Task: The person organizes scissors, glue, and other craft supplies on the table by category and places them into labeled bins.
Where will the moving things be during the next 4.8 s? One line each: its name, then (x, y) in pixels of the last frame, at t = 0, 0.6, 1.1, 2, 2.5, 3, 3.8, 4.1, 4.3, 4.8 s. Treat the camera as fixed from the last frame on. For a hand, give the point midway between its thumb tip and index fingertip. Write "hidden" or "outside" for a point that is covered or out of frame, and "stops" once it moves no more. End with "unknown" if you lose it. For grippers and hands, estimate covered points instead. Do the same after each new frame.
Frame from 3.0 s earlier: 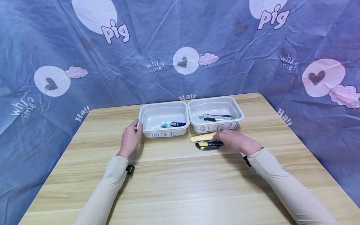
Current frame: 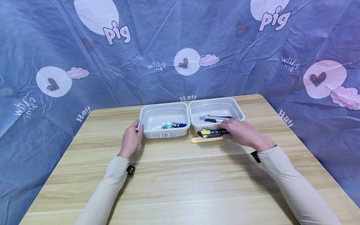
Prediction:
black and yellow utility knife: (214, 133) (216, 130) (217, 128) (220, 123) (221, 121) (220, 120) (216, 120) stops
right hand: (225, 134) (226, 131) (230, 129) (233, 124) (235, 123) (234, 122) (236, 120) (233, 123) (230, 125) (226, 128)

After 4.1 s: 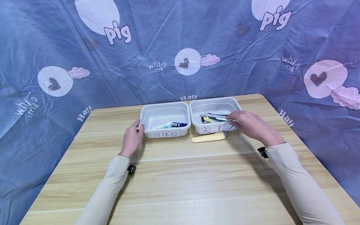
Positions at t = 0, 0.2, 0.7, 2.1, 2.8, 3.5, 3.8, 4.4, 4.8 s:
right hand: (233, 122) (230, 125) (227, 128) (221, 139) (221, 141) (221, 143) (221, 143) (220, 140) (221, 139)

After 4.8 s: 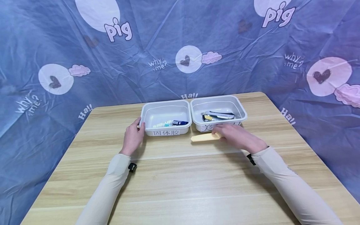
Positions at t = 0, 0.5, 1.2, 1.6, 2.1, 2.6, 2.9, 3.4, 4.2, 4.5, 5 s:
pale yellow utility knife: (209, 137) (209, 135) (209, 134) (209, 133) (209, 133) (210, 132) (210, 131) (210, 129) (213, 123) (215, 121) (217, 117)
right hand: (222, 138) (222, 136) (222, 136) (222, 135) (223, 135) (222, 134) (223, 133) (225, 131) (229, 126) (230, 124) (232, 120)

